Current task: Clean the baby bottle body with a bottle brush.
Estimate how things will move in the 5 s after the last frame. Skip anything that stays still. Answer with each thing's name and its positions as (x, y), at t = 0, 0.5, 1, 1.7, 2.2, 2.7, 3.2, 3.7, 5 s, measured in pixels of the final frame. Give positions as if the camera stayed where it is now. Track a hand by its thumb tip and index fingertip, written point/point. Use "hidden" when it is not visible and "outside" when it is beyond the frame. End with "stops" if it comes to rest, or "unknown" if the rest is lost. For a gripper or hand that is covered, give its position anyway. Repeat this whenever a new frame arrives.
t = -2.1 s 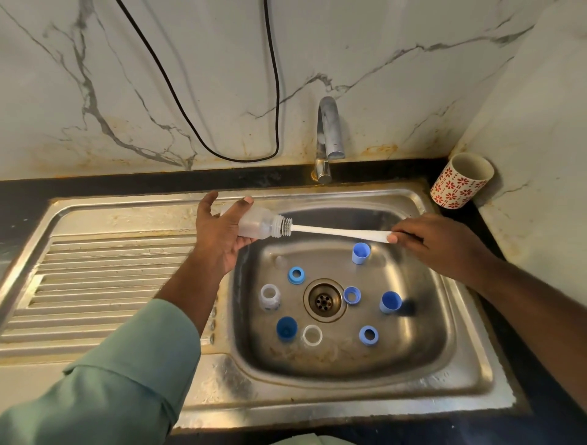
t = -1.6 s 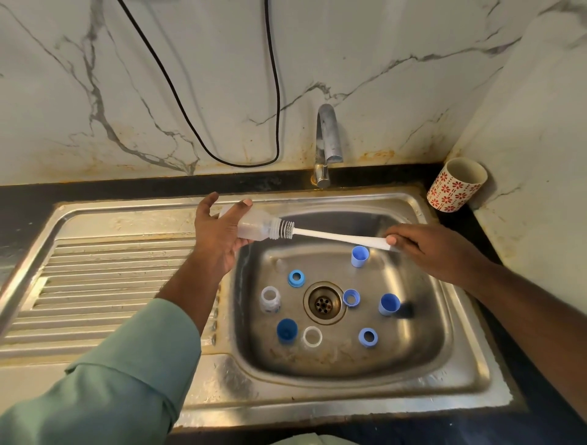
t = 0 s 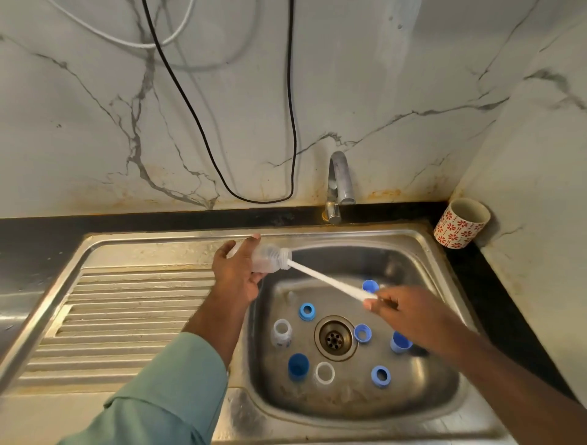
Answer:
clear plastic baby bottle: (265, 259) (273, 246) (264, 253) (230, 255) (257, 269) (282, 275) (269, 266) (259, 264) (278, 269)
white and grey bottle brush: (349, 290) (338, 289) (334, 287) (335, 306) (342, 330) (368, 330) (334, 316) (336, 323) (343, 334)
left hand: (262, 236)/(240, 242) (267, 226)/(238, 223) (260, 235)/(235, 231) (218, 229)/(199, 236) (231, 240)/(241, 263) (292, 275)/(274, 266) (279, 264)/(258, 263) (275, 266)/(255, 260) (292, 282)/(269, 246)
right hand: (365, 297)/(376, 312) (344, 296)/(354, 319) (341, 287)/(358, 306) (345, 306)/(355, 331) (352, 367)/(346, 317) (382, 349)/(363, 310) (346, 336)/(334, 299) (348, 336)/(335, 301) (346, 345)/(339, 314)

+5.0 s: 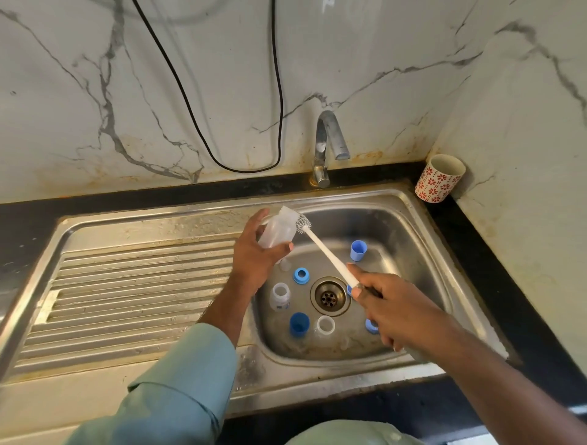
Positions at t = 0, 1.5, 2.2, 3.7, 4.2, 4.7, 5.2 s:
clear plastic baby bottle: (278, 230) (305, 234) (306, 242) (326, 240) (311, 248) (251, 245) (256, 241)
white and grey bottle brush: (349, 278) (354, 266) (369, 282) (409, 266) (389, 270) (309, 281) (290, 278)
left hand: (293, 241)/(266, 209) (316, 245)/(299, 221) (320, 250)/(299, 229) (345, 242)/(310, 230) (322, 259)/(307, 234) (251, 252)/(241, 228) (256, 247)/(247, 225)
right hand: (354, 286)/(343, 262) (357, 264)/(344, 256) (373, 278)/(356, 272) (416, 265)/(396, 249) (396, 277)/(373, 254) (323, 324)/(332, 314) (303, 296)/(289, 258)

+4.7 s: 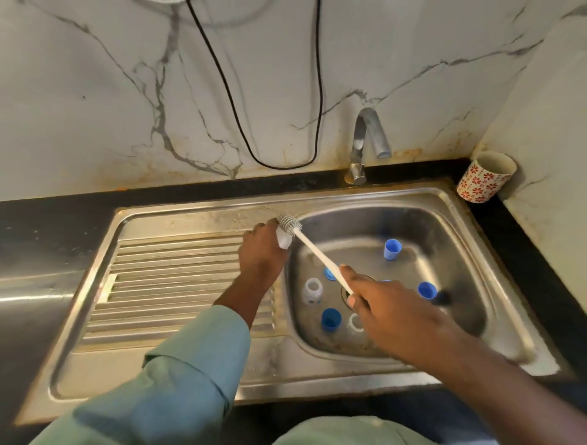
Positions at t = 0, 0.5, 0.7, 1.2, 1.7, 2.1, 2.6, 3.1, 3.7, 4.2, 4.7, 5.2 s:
clear plastic baby bottle: (283, 239) (288, 235) (287, 234) (299, 235) (296, 237) (312, 243) (304, 240) (310, 241) (304, 231) (301, 239) (287, 236) (288, 222)
white and grey bottle brush: (340, 277) (322, 273) (334, 274) (360, 274) (360, 277) (354, 271) (358, 271) (360, 263) (356, 256) (348, 262) stops
left hand: (284, 245)/(274, 222) (288, 241)/(280, 219) (292, 242)/(284, 218) (305, 244)/(296, 220) (311, 244)/(295, 228) (319, 252)/(308, 235) (307, 249)/(296, 229) (311, 249)/(302, 224) (304, 240)/(296, 215) (308, 245)/(298, 232) (305, 237)/(280, 229) (304, 218)/(277, 209)
right hand: (353, 320)/(362, 310) (334, 291)/(321, 254) (350, 298)/(334, 260) (384, 301)/(357, 254) (388, 303)/(356, 253) (375, 293)/(352, 250) (378, 290)/(353, 253) (382, 285)/(355, 245) (380, 286)/(352, 239) (365, 286)/(343, 249) (368, 284)/(348, 248) (362, 281)/(346, 244)

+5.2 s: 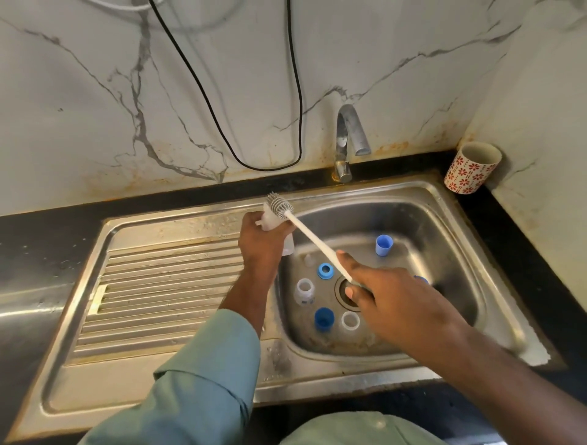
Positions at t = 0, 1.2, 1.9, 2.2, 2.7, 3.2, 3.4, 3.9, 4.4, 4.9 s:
clear plastic baby bottle: (277, 226) (286, 233) (273, 240) (273, 237) (272, 238) (314, 242) (320, 249) (322, 247) (297, 238) (305, 237)
white and grey bottle brush: (338, 264) (388, 280) (354, 266) (351, 260) (375, 264) (404, 282) (412, 283) (390, 284) (377, 282) (369, 267)
left hand: (293, 221)/(265, 213) (304, 229)/(274, 210) (264, 215)/(264, 205) (261, 209)/(260, 196) (255, 215)/(255, 213) (297, 221)/(299, 226) (300, 224)/(311, 237) (311, 217)/(315, 234) (293, 217)/(292, 227) (303, 209)/(298, 226)
right hand: (351, 282)/(334, 245) (394, 284)/(371, 256) (365, 263)/(337, 253) (357, 254)/(333, 255) (382, 256)/(353, 248) (407, 283)/(386, 258) (416, 286)/(392, 265) (396, 289)/(373, 264) (383, 288)/(367, 284) (373, 271)/(356, 251)

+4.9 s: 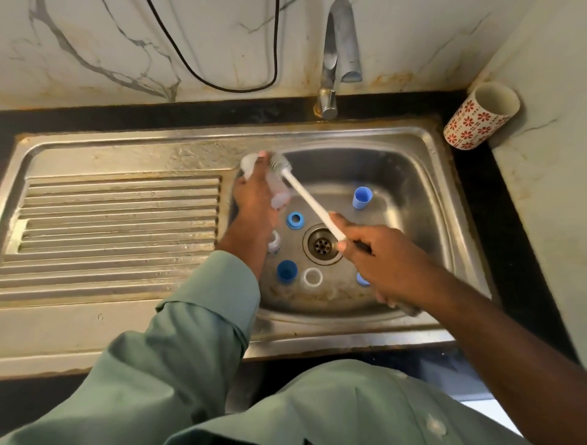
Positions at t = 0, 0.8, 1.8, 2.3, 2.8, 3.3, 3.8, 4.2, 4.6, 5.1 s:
clear plastic baby bottle: (271, 184) (287, 185) (290, 181) (260, 180) (289, 181) (262, 174) (291, 183) (268, 173) (263, 178) (271, 181)
white and grey bottle brush: (337, 233) (353, 237) (342, 237) (339, 255) (337, 230) (347, 253) (343, 230) (345, 241) (348, 250) (331, 236)
left hand: (270, 149)/(265, 169) (283, 159)/(284, 175) (296, 171)/(286, 176) (253, 160)/(257, 170) (285, 165)/(283, 175) (258, 155)/(257, 164) (296, 163)/(288, 171) (263, 153)/(259, 164) (256, 154)/(258, 164) (259, 153)/(265, 165)
right hand: (341, 239)/(325, 212) (356, 248)/(342, 214) (347, 250)/(337, 215) (347, 267)/(331, 235) (344, 247)/(335, 211) (355, 265)/(342, 231) (351, 246)/(340, 212) (354, 254)/(343, 221) (357, 263)/(342, 229) (344, 251)/(331, 219)

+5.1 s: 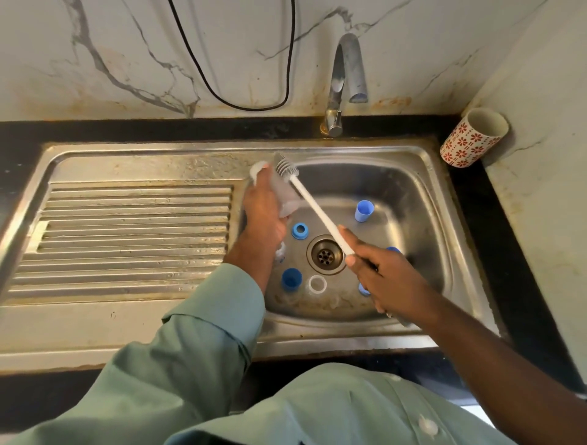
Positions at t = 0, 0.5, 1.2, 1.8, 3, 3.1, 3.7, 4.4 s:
clear plastic baby bottle: (281, 191) (283, 187) (282, 188) (283, 190) (278, 185) (290, 188) (285, 177) (258, 167)
white and grey bottle brush: (338, 239) (350, 246) (351, 243) (349, 246) (358, 233) (358, 228) (358, 228) (343, 232)
left hand: (272, 165)/(275, 176) (274, 156)/(275, 173) (270, 160)/(286, 176) (268, 160)/(282, 173) (270, 149)/(284, 161) (283, 154)/(296, 163) (268, 153)/(278, 159) (240, 177)/(245, 178)
right hand: (351, 253)/(339, 223) (360, 258)/(348, 228) (364, 259)/(351, 228) (361, 262)/(348, 232) (373, 250)/(360, 216) (370, 242)/(358, 210) (374, 240)/(359, 208) (356, 243)/(341, 212)

